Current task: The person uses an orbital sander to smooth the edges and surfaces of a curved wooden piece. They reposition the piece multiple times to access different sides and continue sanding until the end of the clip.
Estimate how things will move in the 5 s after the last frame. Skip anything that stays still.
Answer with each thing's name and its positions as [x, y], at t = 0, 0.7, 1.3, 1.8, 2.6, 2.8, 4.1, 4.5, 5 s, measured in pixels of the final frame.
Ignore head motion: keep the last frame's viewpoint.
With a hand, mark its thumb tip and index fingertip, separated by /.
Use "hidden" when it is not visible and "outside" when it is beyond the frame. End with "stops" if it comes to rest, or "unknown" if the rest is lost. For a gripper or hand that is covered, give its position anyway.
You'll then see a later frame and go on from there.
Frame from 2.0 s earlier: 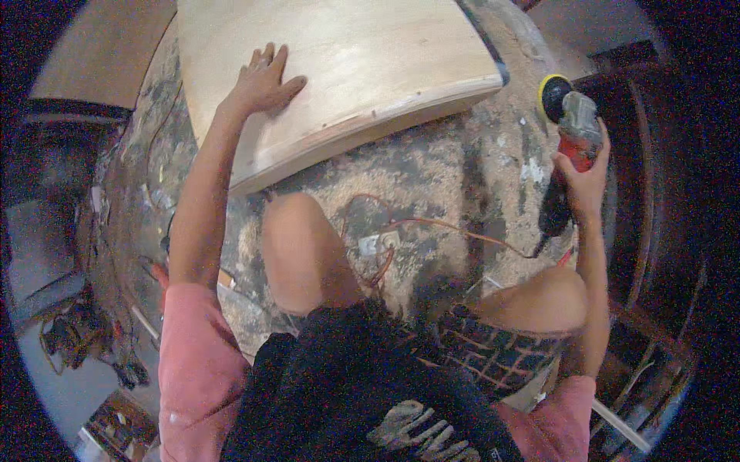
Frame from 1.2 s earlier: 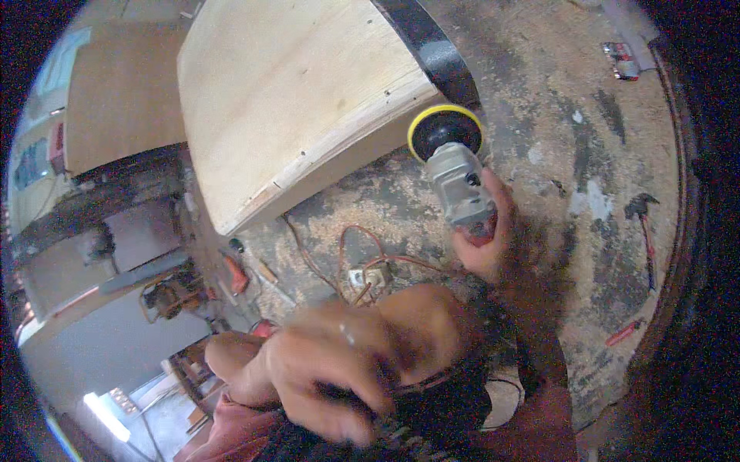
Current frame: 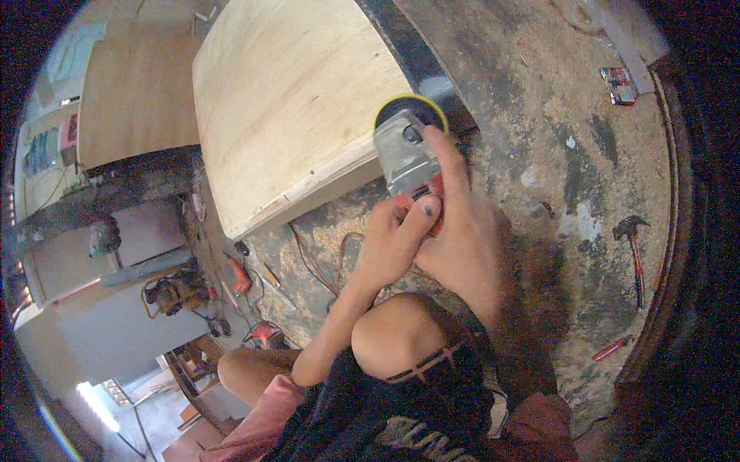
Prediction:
red and grey corded sander with yellow disc: [412, 166] [416, 173] [522, 205] [475, 199] [406, 276] [436, 346] [367, 304] [316, 288] [261, 252]
left hand: [427, 201]/[437, 218] [447, 221]/[439, 212] [532, 268]/[516, 233] [466, 272]/[474, 240] [395, 394]/[422, 352] [385, 423]/[416, 395] [343, 370]/[361, 344] [307, 357]/[324, 333] [232, 161]/[226, 145]
right hand: [419, 214]/[430, 133] [419, 219]/[447, 133] [500, 236]/[565, 187] [483, 252]/[529, 190] [401, 304]/[435, 257] [453, 379]/[464, 336] [382, 322]/[390, 291] [310, 296]/[324, 266] [268, 271]/[257, 230]

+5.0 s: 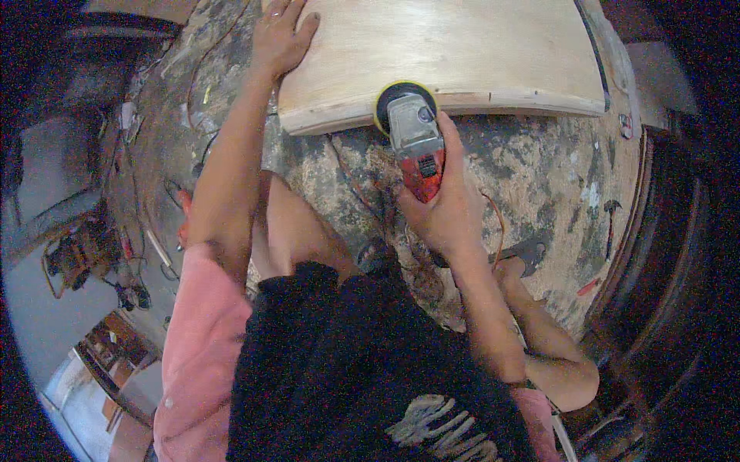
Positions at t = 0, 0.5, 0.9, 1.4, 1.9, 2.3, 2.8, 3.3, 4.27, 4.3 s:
red and grey corded sander with yellow disc: [419, 150] [504, 142] [575, 149] [613, 154] [607, 153] [581, 146] [399, 140] [538, 140] [389, 140] [390, 141]
left hand: [314, 19]/outside [307, 21]/outside [303, 22]/outside [297, 24]/outside [300, 23]/outside [305, 21]/outside [311, 16]/outside stops
right hand: [407, 185]/[446, 116] [486, 172]/[534, 117] [557, 164]/[599, 128] [601, 158]/[631, 136] [594, 158]/[627, 135] [566, 159]/[602, 122] [408, 182]/[418, 108] [519, 159]/[561, 111] [420, 180]/[440, 108] [411, 182]/[428, 109]

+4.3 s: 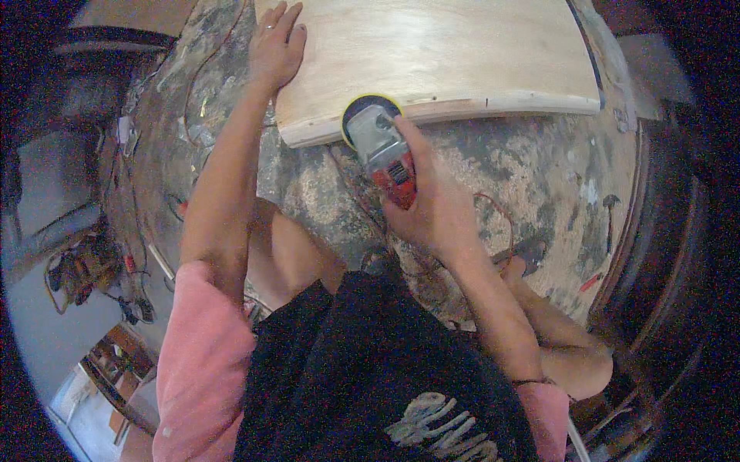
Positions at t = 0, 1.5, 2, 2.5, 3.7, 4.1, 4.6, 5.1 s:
red and grey corded sander with yellow disc: [385, 157] [573, 161] [639, 168] [568, 166] [580, 137] [553, 164] [560, 147] [561, 145]
left hand: [299, 28]/[293, 7] [282, 38]/[282, 18] [457, 131]/[471, 85] [572, 209]/[553, 181] [586, 160]/[560, 156] [567, 195]/[537, 174] [574, 181]/[547, 162] [571, 173]/[546, 162]
right hand: [408, 197]/[422, 123] [554, 171]/[590, 148] [634, 174]/[654, 157] [558, 195]/[573, 154] [580, 171]/[600, 135] [551, 188]/[574, 163] [550, 175]/[577, 148] [555, 175]/[582, 146]

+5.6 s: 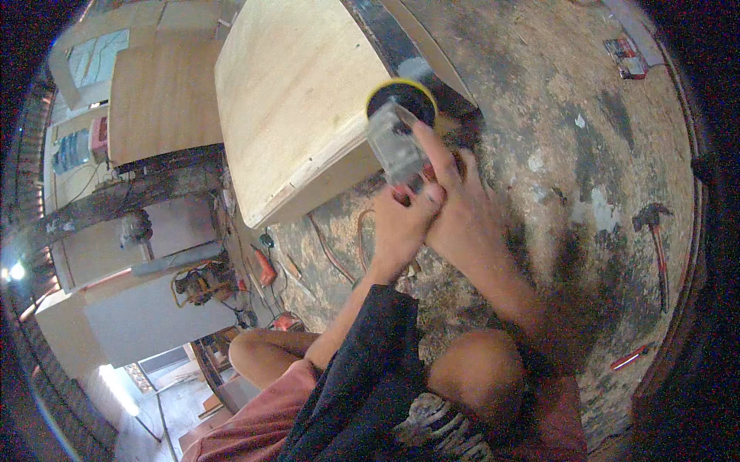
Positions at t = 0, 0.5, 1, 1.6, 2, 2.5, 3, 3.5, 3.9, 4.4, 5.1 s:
red and grey corded sander with yellow disc: [401, 150] [389, 152] [408, 172] [393, 175] [407, 171] [396, 166] [388, 141] [373, 148] [378, 141] [370, 142] [362, 136]
left hand: [437, 181]/[426, 190] [424, 187]/[416, 180] [457, 213]/[435, 194] [451, 196]/[430, 184] [455, 200]/[433, 183] [446, 191]/[430, 181] [427, 180]/[419, 190] [415, 160]/[408, 178] [408, 166]/[414, 169] [403, 152]/[409, 164] [392, 149]/[400, 167]
right hand: [421, 190]/[422, 130] [407, 196]/[407, 133] [423, 215]/[432, 160] [417, 208]/[422, 155] [429, 207]/[430, 158] [418, 208]/[418, 153] [403, 190]/[404, 129] [392, 189]/[396, 120] [391, 182]/[396, 112] [394, 179]/[397, 110] [387, 173]/[386, 107]

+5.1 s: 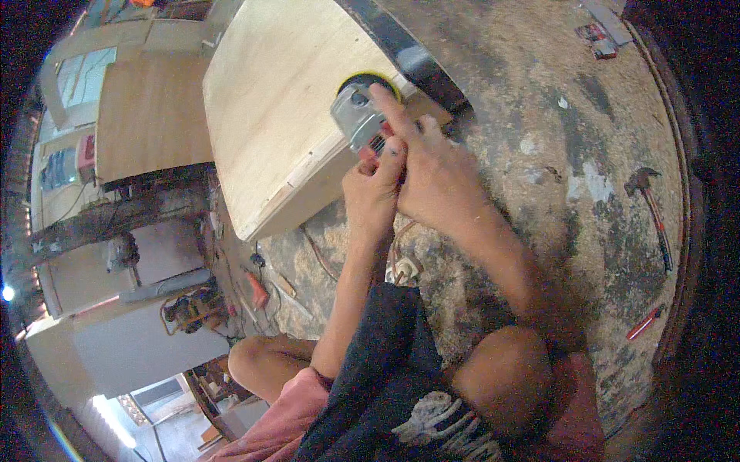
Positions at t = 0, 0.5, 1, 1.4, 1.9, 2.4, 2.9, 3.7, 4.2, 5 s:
red and grey corded sander with yellow disc: [365, 122] [372, 113] [390, 142] [395, 157] [415, 145] [410, 152] [388, 165] [388, 166] [380, 136] [387, 118]
left hand: [397, 133]/[402, 156] [393, 127]/[411, 149] [433, 161]/[424, 175] [446, 176]/[422, 169] [457, 181]/[429, 167] [453, 184]/[423, 174] [436, 183]/[413, 180] [435, 194]/[416, 187] [417, 166]/[400, 189] [418, 153]/[409, 175]
right hand: [393, 156]/[390, 91] [384, 148]/[383, 82] [415, 186]/[409, 121] [416, 193]/[423, 137] [422, 186]/[436, 132] [417, 193]/[434, 139] [412, 200]/[406, 145] [404, 200]/[401, 142] [396, 176]/[399, 110] [398, 162]/[405, 90]

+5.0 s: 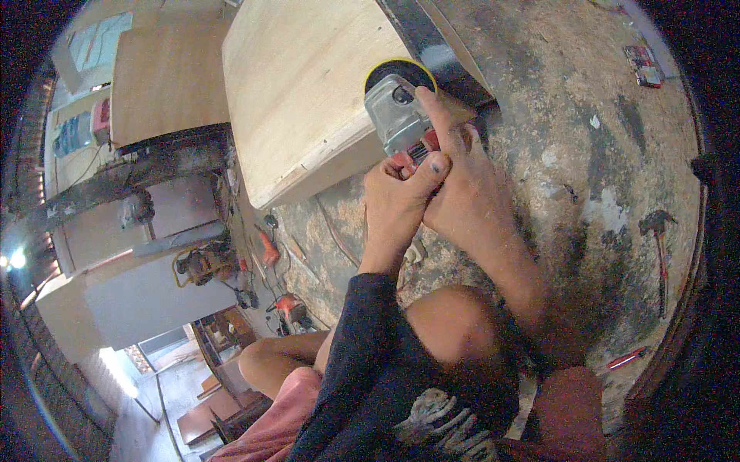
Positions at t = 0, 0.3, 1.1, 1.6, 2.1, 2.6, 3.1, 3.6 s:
red and grey corded sander with yellow disc: [404, 120] [387, 138] [388, 141] [349, 160] [386, 150] [430, 178] [525, 226] [518, 232]
left hand: [432, 160]/[421, 177] [423, 172]/[421, 181] [418, 168]/[427, 152] [376, 168]/[391, 162] [423, 171]/[422, 166] [440, 244]/[430, 189] [499, 324]/[518, 245] [479, 340]/[507, 265]
right hand: [409, 169]/[424, 97] [400, 187]/[400, 113] [408, 182]/[406, 119] [369, 191]/[363, 129] [389, 186]/[388, 124] [400, 209]/[444, 145] [539, 241]/[565, 205] [569, 233]/[541, 204]

